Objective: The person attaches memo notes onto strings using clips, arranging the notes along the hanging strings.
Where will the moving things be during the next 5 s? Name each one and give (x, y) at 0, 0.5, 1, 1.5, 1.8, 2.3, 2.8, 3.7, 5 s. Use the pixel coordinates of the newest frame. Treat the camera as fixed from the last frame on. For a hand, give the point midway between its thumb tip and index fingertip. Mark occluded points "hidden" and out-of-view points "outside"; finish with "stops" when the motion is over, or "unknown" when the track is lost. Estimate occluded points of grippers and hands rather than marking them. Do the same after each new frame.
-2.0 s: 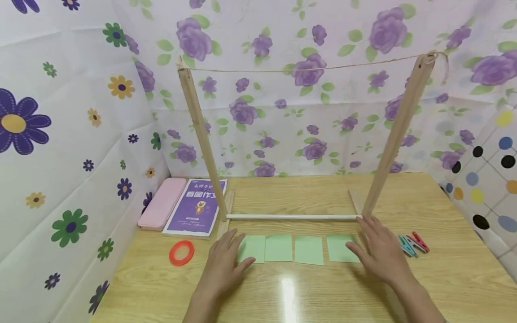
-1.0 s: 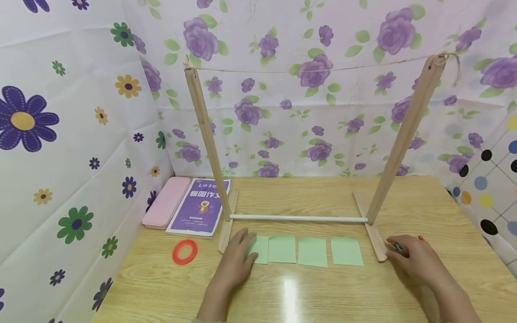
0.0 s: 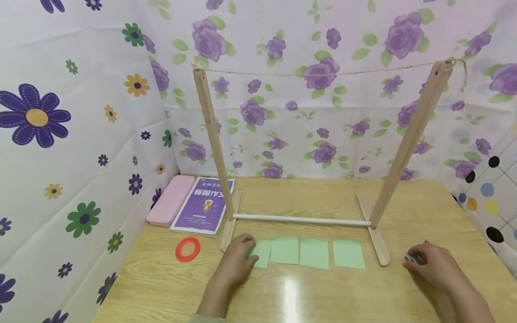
green memo note: (260, 253) (262, 257) (261, 258) (258, 253) (257, 249) (260, 222) (254, 200) (238, 162) (225, 121)
gray clip: (411, 259) (413, 259) (401, 275) (389, 290) (396, 282) (367, 233) (347, 195) (305, 140) (241, 57)
left hand: (255, 247) (256, 250) (256, 252) (256, 247) (256, 243) (250, 221) (246, 195) (227, 168) (210, 135)
right hand: (398, 256) (400, 259) (379, 265) (385, 290) (388, 277) (365, 227) (349, 193) (307, 135) (240, 44)

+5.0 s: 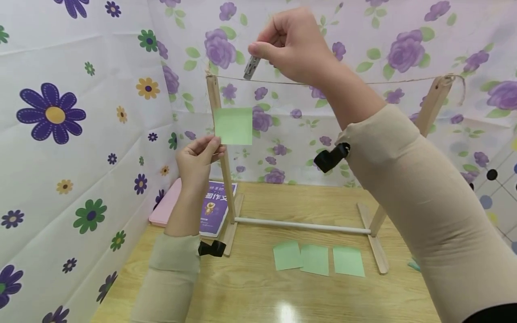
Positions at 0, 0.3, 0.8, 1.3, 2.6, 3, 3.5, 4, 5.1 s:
green memo note: (233, 126) (232, 123) (232, 109) (232, 102) (225, 109) stops
gray clip: (252, 66) (240, 67) (233, 73) (232, 79) (230, 84) stops
left hand: (218, 139) (217, 134) (214, 121) (214, 115) (211, 127) (220, 145) (240, 189) (258, 223) (279, 245)
right hand: (253, 54) (239, 56) (227, 62) (224, 70) (257, 100) (274, 146) (308, 186) (348, 219) (403, 256)

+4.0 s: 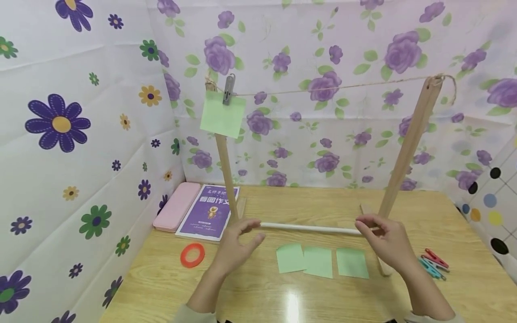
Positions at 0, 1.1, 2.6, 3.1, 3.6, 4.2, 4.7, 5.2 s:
green memo note: (290, 258) (290, 258) (283, 257) (282, 257) (281, 237) (280, 221) (279, 213) (279, 206)
gray clip: (434, 264) hidden (436, 271) (435, 258) (427, 244) (409, 228) (403, 213) (392, 195)
left hand: (260, 226) (282, 247) (274, 250) (275, 248) (272, 230) (268, 216) (267, 209) (265, 203)
right hand: (350, 220) (408, 257) (431, 278) (435, 253) (427, 235) (407, 222) (403, 208) (394, 190)

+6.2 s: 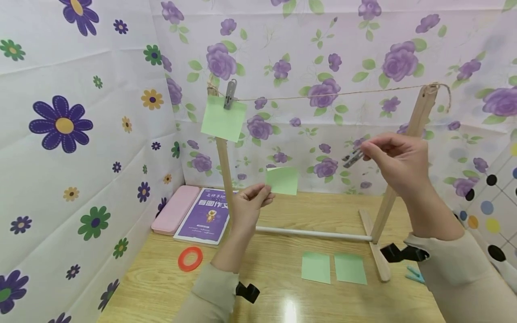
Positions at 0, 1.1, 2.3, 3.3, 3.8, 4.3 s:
green memo note: (282, 180) (276, 136) (283, 124) (281, 121) (282, 121) (280, 132)
gray clip: (354, 157) (300, 87) (285, 96) (284, 98) (283, 100) (281, 107)
left hand: (267, 186) (259, 149) (264, 136) (262, 135) (262, 136) (268, 140)
right hand: (358, 147) (301, 74) (278, 87) (275, 90) (275, 86) (297, 96)

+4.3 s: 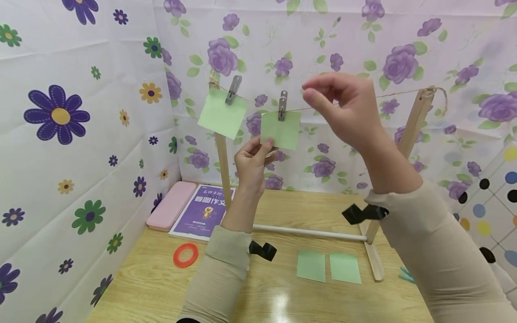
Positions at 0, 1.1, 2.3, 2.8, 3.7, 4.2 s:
blue clip: (407, 275) (407, 275) (407, 275) (407, 275) (414, 268) (418, 254)
left hand: (268, 138) (284, 170) (301, 250) (296, 253) stops
right hand: (300, 94) (334, 212) (400, 252) (405, 268) (391, 265) (400, 250)

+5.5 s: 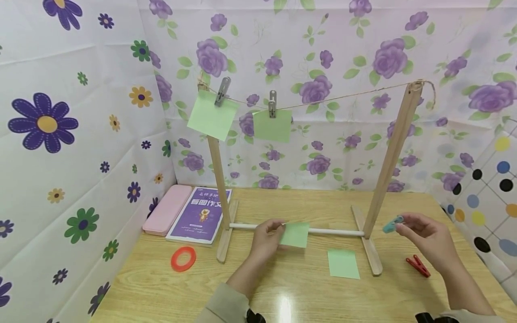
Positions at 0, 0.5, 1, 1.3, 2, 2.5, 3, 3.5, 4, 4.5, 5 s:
green memo note: (295, 235) (298, 229) (305, 216) (308, 196) (316, 168) (317, 152) (316, 140) (317, 130) stops
blue clip: (393, 224) (388, 212) (379, 192) (368, 180) (358, 147) (348, 113) (336, 87) (322, 95) (322, 101) stops
left hand: (282, 223) (285, 221) (293, 211) (294, 199) (298, 172) (296, 160) (294, 150) (296, 142) stops
right hand: (391, 221) (388, 211) (378, 191) (368, 179) (358, 144) (350, 115) (338, 80) (319, 82) (320, 90) (318, 95) (319, 85)

